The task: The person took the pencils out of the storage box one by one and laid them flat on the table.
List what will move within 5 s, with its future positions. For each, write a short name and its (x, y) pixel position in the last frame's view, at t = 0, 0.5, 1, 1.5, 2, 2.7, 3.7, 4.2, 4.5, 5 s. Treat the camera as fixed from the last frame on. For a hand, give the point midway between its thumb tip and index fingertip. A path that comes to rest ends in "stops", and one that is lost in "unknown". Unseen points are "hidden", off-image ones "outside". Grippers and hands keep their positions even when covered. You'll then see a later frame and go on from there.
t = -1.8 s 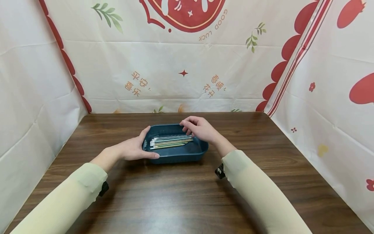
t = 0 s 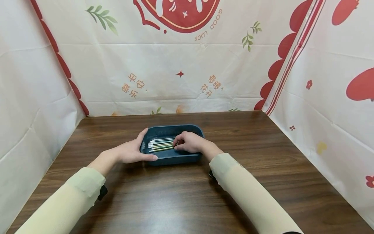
yellow pencil: (166, 149) (166, 149) (165, 149) (166, 149) (167, 149) (168, 149) (166, 141) (165, 140) (166, 138) (171, 133)
right hand: (179, 148) (177, 148) (176, 149) (176, 149) (177, 149) (177, 148) (173, 141) (172, 139) (173, 137) (179, 132)

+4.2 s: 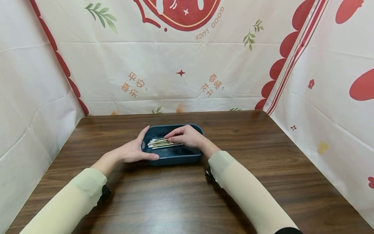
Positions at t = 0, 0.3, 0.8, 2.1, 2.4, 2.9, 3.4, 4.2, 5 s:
yellow pencil: (165, 140) (166, 138) (171, 133) (213, 119) (221, 117) (225, 118) (224, 120) (222, 123) (221, 124)
right hand: (173, 139) (173, 137) (179, 132) (221, 119) (229, 117) (234, 118) (232, 120) (229, 124) (227, 124)

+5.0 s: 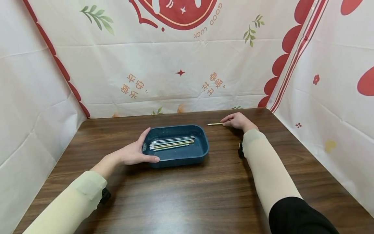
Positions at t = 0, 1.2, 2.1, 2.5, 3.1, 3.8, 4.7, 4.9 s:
right hand: (229, 124) (229, 123) (229, 114) (220, 115) (194, 124) (180, 135) (178, 145) (179, 146)

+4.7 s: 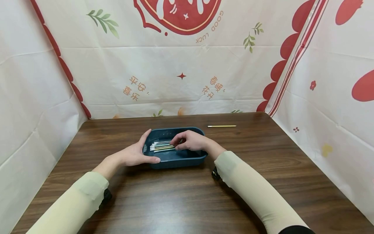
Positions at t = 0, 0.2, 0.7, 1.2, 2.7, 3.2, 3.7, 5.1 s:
green pencil: (171, 149) (171, 150) (173, 151) (174, 153) (173, 150) (174, 146) (178, 137) (227, 129)
right hand: (179, 146) (179, 148) (179, 151) (180, 152) (178, 150) (178, 147) (184, 137) (232, 128)

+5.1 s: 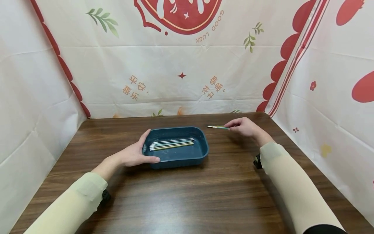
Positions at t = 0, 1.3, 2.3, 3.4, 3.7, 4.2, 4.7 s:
right hand: (232, 128) (227, 129) (227, 129) (228, 126) (225, 125) (208, 127) (192, 133)

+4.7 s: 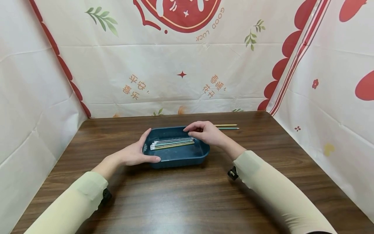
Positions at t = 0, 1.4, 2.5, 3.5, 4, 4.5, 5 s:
yellow pencil: (174, 146) (172, 146) (173, 153) (175, 150) (173, 148) (173, 145) (177, 135)
right hand: (192, 132) (183, 146) (183, 152) (181, 149) (180, 146) (180, 143) (185, 135)

